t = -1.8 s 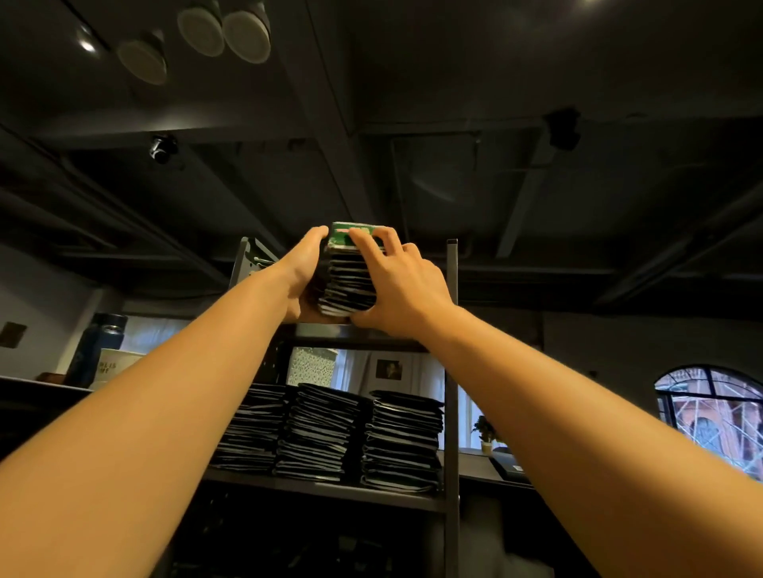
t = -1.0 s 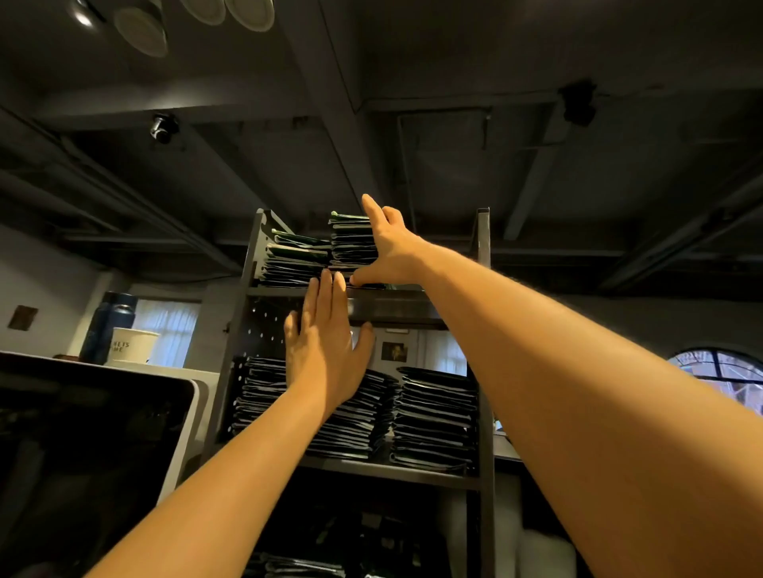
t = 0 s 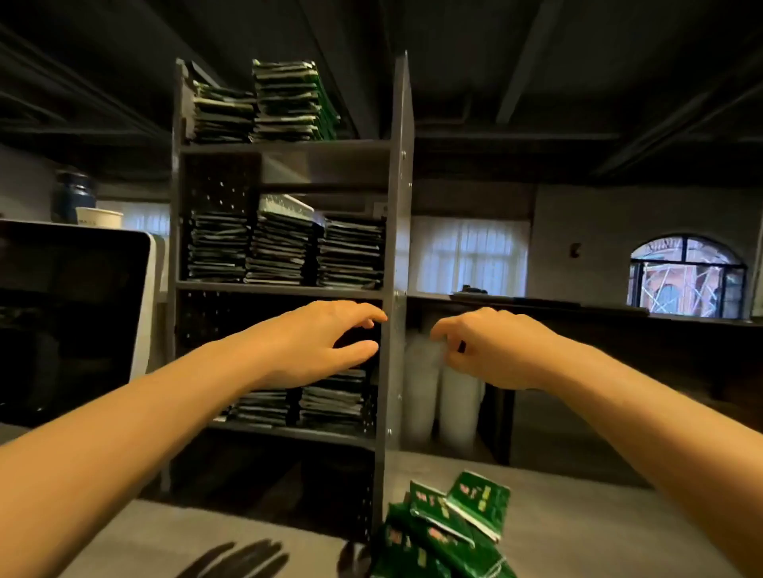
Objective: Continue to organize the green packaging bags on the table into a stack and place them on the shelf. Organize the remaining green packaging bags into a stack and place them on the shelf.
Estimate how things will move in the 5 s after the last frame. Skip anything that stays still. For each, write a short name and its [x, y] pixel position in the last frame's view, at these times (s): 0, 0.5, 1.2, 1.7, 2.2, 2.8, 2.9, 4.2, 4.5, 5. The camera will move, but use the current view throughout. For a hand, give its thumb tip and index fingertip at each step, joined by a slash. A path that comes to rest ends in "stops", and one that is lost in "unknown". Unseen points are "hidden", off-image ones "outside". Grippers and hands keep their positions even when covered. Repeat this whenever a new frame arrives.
green packaging bag: hidden hidden hidden hidden [533, 479] [474, 473] [473, 478] hidden hidden hidden
green packaging bag: hidden hidden hidden hidden [569, 556] [569, 556] [569, 556] [548, 516] [521, 494] [495, 482]
green packaging bag: hidden [529, 566] [529, 566] [529, 566] [529, 566] [529, 566] [529, 566] [529, 566] [529, 566] [536, 537]
left hand: [379, 341]/[395, 310] [431, 525]/[438, 470] outside/[494, 503] [531, 535]/[523, 498] [505, 492]/[493, 463] [479, 477]/[477, 463] [469, 479]/[467, 457] [505, 477]/[495, 438] [467, 450]/[457, 414] [449, 444]/[437, 407]
right hand: [438, 347]/[420, 328] [459, 516]/[445, 492] [492, 510]/[504, 517] [529, 515]/[529, 520] [561, 462]/[547, 468] [502, 524]/[484, 498] [515, 499]/[500, 482] [514, 474]/[506, 442] [528, 485]/[519, 488] [513, 523]/[525, 489]

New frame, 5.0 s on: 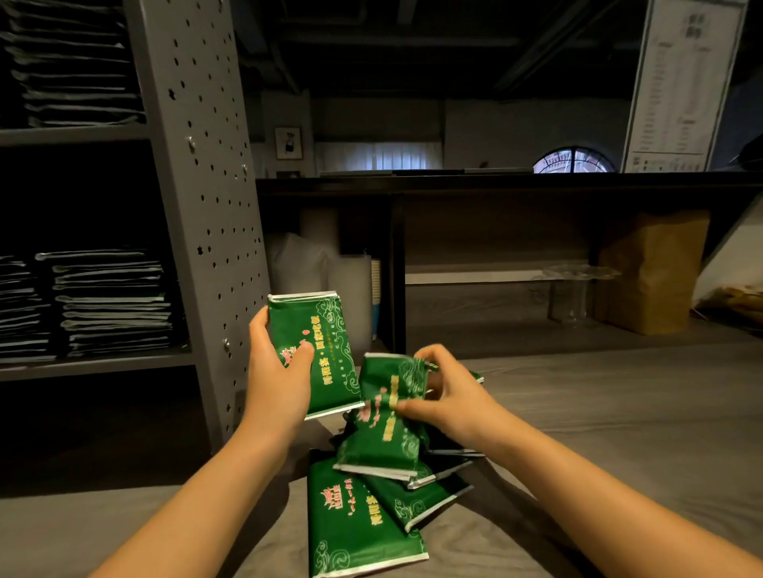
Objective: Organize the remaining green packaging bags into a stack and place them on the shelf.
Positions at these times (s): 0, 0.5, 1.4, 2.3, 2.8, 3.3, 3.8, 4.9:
green packaging bag: [315, 355] [341, 374] hidden hidden hidden hidden hidden hidden
green packaging bag: [384, 415] [400, 367] [346, 373] [348, 379] hidden hidden hidden hidden
green packaging bag: [444, 439] [444, 439] [421, 428] [427, 361] [371, 374] [343, 369] [348, 371] hidden
green packaging bag: [413, 367] [413, 367] [413, 367] [413, 367] [413, 367] [431, 373] [437, 401] [353, 366]
left hand: [307, 338]/[289, 298] [350, 347]/[343, 313] [340, 354]/[310, 305] [337, 354]/[312, 308] [371, 359]/[334, 305] [340, 350]/[299, 302] [344, 352]/[304, 306] [361, 351]/[302, 296]
right hand: [392, 409]/[406, 370] [414, 350]/[412, 305] [407, 432]/[407, 383] [436, 345]/[441, 301] [396, 352]/[392, 317] [439, 381]/[442, 370] [439, 421]/[456, 362] [377, 366]/[373, 322]

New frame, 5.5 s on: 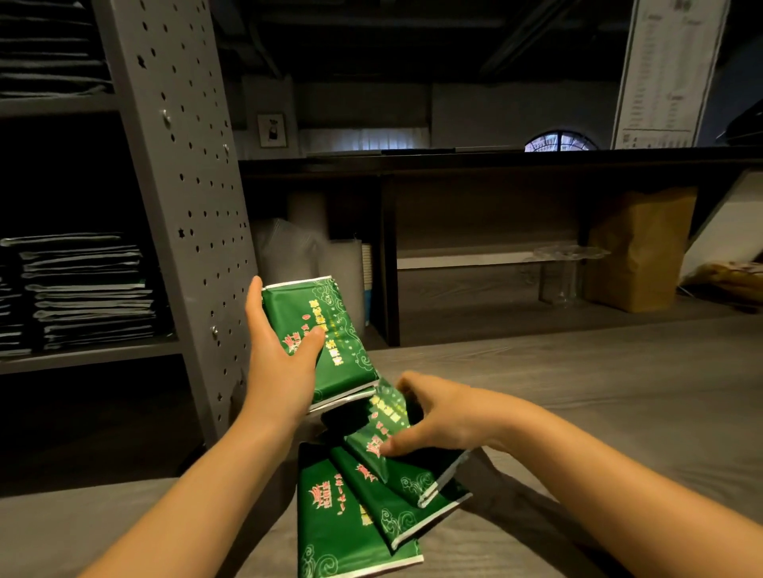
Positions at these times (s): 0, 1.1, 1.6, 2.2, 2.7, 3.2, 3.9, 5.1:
green packaging bag: [403, 441] [347, 358] [313, 345] [325, 349] [323, 348] hidden hidden hidden
green packaging bag: [397, 497] [397, 497] [400, 481] [412, 465] [431, 334] [377, 359] [323, 336] hidden
green packaging bag: [347, 517] [347, 517] [347, 517] [347, 517] [347, 517] [347, 517] [347, 517] [380, 378]
left hand: [320, 324]/[264, 265] [346, 322]/[299, 267] [314, 311]/[253, 262] [318, 316]/[272, 269] [327, 317]/[292, 299] [348, 305]/[343, 305] [337, 317]/[289, 262] [358, 330]/[340, 306]
right hand: [377, 442]/[387, 400] [379, 335]/[376, 289] [374, 472]/[373, 415] [390, 450]/[379, 381] [431, 311]/[427, 295] [373, 332]/[376, 295] [359, 440]/[358, 402] [379, 344]/[389, 297]

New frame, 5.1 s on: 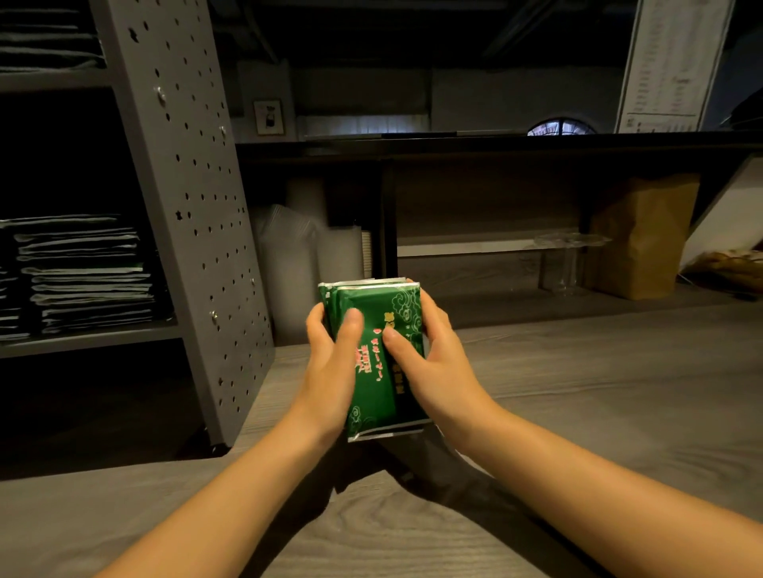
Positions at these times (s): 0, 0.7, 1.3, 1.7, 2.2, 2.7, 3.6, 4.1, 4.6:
green packaging bag: [381, 360] [383, 387] [386, 386] [387, 373] [334, 274] hidden hidden hidden hidden
stack of green packaging bags: [374, 355] [380, 373] [382, 373] [384, 366] [338, 284] [87, 102] outside outside outside
left hand: [359, 314]/[340, 292] [385, 341]/[330, 274] [385, 348]/[346, 298] [397, 335]/[356, 289] [339, 272]/[299, 220] [57, 36]/outside outside outside outside
right hand: [380, 329]/[390, 282] [380, 355]/[409, 277] [389, 360]/[402, 293] [392, 340]/[386, 291] [344, 244]/[329, 241] outside/[28, 45] unknown

